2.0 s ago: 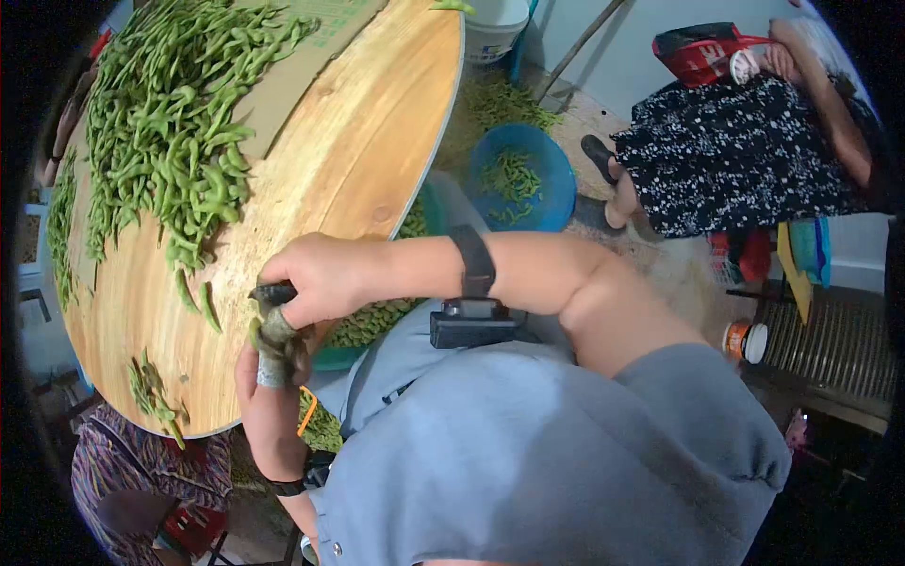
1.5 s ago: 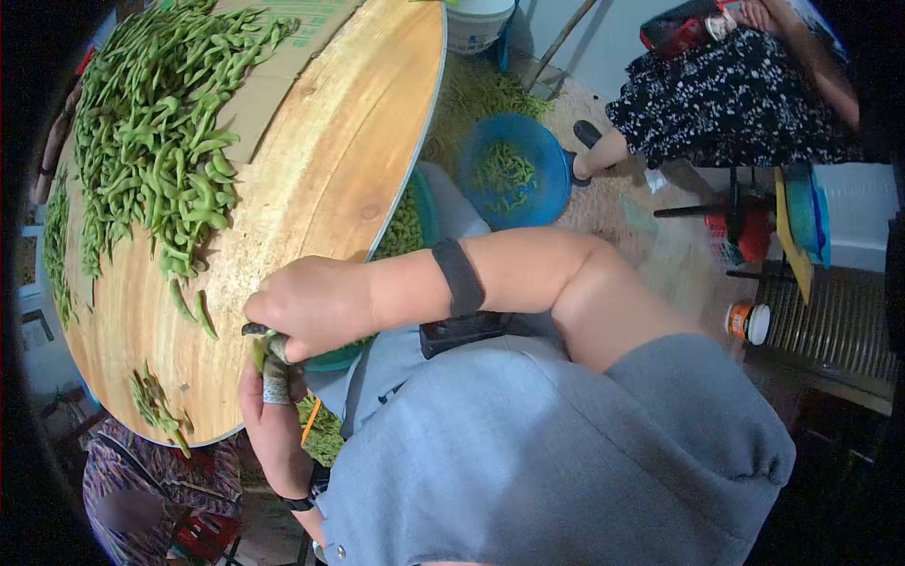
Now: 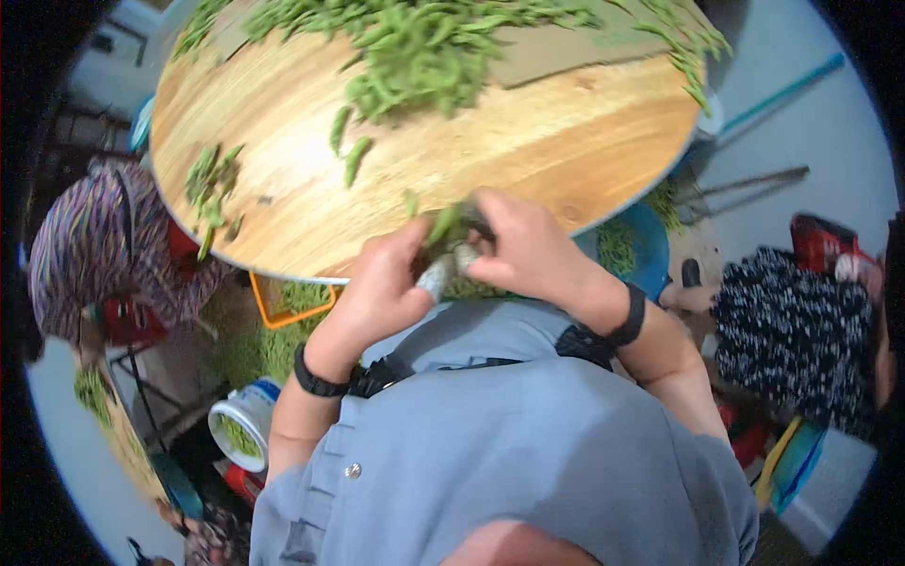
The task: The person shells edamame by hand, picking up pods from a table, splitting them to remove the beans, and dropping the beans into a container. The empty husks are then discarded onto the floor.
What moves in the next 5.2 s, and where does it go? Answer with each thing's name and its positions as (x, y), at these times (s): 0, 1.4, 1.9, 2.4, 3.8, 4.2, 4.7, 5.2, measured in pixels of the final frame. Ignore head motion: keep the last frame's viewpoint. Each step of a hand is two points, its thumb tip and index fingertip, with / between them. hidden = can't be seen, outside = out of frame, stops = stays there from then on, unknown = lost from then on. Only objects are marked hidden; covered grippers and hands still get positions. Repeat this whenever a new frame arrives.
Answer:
green edamame pod: (444, 224) (447, 213) (343, 351) hidden hidden hidden hidden hidden
green edamame pod: (355, 158) (355, 158) (355, 158) hidden (451, 211) (446, 225) (467, 280) (441, 247)
left hand: (423, 267)/(444, 225) (425, 258)/(433, 202) (327, 368)/(339, 338) (348, 233)/(343, 210) (421, 244)/(419, 233) (420, 258)/(431, 234) (427, 298)/(445, 288) (404, 284)/(426, 247)
right hand: (468, 258)/(480, 226) (468, 246)/(471, 219) (450, 248)/(438, 228) (402, 199)/(400, 183) (468, 246)/(434, 220) (477, 242)/(451, 215) (470, 269)/(469, 241) (456, 269)/(459, 241)

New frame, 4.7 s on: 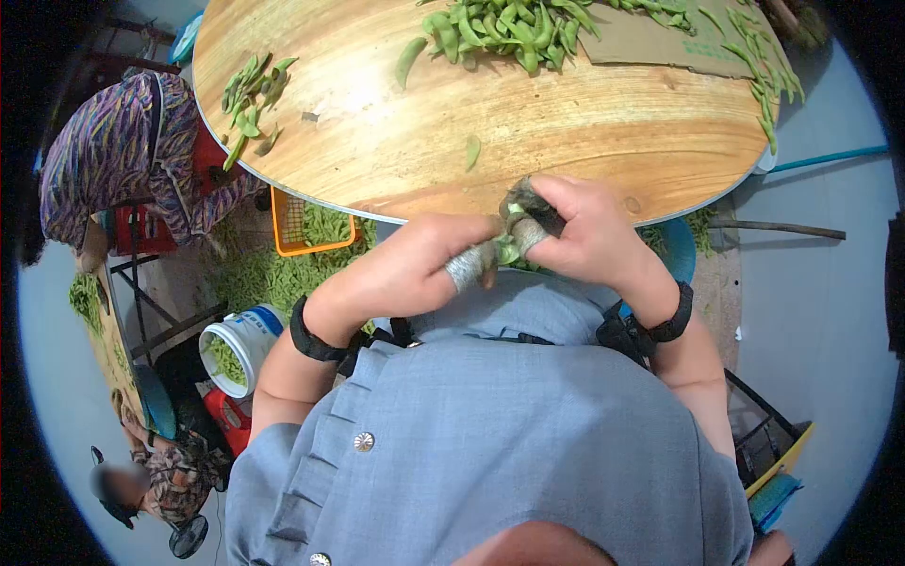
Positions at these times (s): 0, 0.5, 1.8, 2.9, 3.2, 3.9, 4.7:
green edamame pod: (509, 243) (484, 202) hidden hidden hidden hidden hidden
green edamame pod: (409, 58) (409, 58) (409, 58) (473, 155) (492, 169) (497, 166) (493, 161)
small flat edamame pod: (472, 151) (472, 151) (496, 134) hidden hidden hidden hidden
left hand: (473, 256)/(494, 250) (449, 235)/(482, 200) (471, 190)/(474, 174) (442, 174)/(460, 156) (484, 183)/(498, 168) (474, 186)/(491, 175) (475, 163)/(493, 169)
right hand: (525, 236)/(529, 206) (509, 231)/(521, 203) (594, 168)/(593, 159) (501, 171)/(483, 154) (521, 197)/(496, 164) (531, 183)/(494, 158) (530, 182)/(504, 165)

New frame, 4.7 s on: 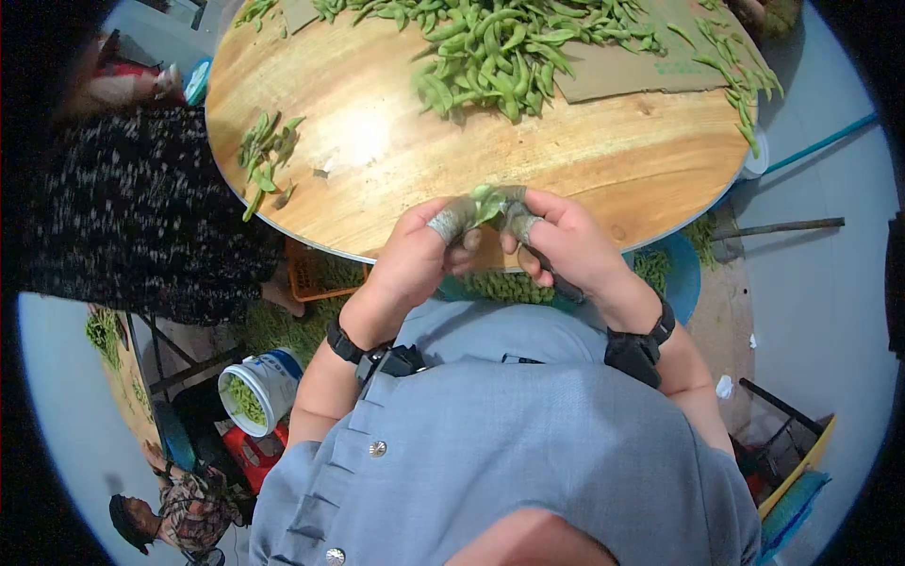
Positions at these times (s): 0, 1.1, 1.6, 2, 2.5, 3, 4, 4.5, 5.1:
green edamame pod: (486, 205) (499, 221) (492, 239) (300, 224) hidden hidden hidden hidden hidden
green edamame pod: hidden hidden hidden hidden (504, 112) (492, 177) (507, 222) (477, 190) (507, 200)
left hand: (467, 211)/(483, 215) (479, 255)/(500, 239) (462, 261)/(488, 243) (294, 242)/(294, 217) (334, 222)/(319, 194) (500, 205)/(504, 200) (496, 246)/(494, 237) (485, 219)/(500, 209) (497, 230)/(509, 233)
right hand: (515, 224)/(493, 211) (507, 238)/(510, 205) (510, 226)/(501, 219) (507, 241)/(500, 221) (527, 133)/(545, 125) (546, 209)/(530, 204) (539, 240)/(501, 205) (542, 234)/(523, 232) (545, 249)/(509, 213)

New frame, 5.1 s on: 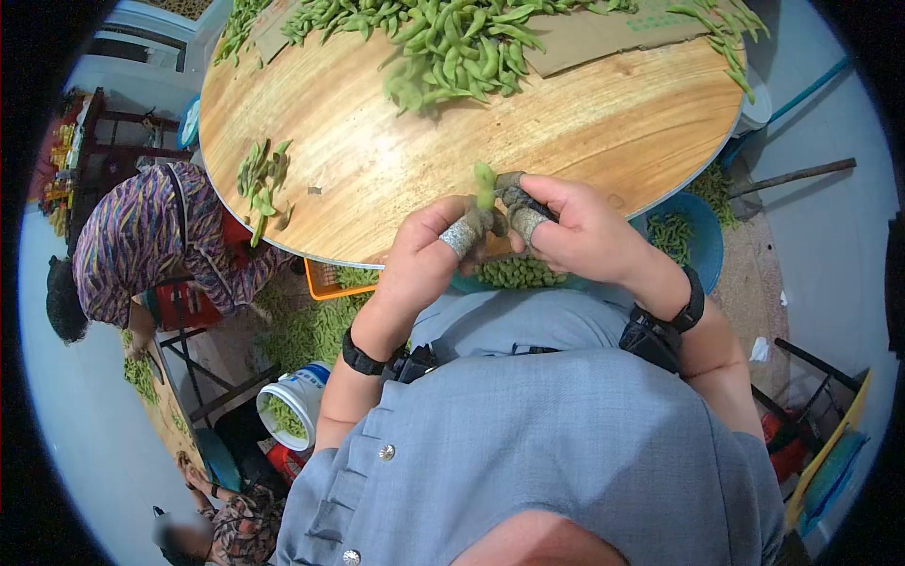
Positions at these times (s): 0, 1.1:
left hand: (480, 219)/(495, 220) (483, 199)/(483, 194)
right hand: (529, 230)/(487, 199) (518, 211)/(494, 197)

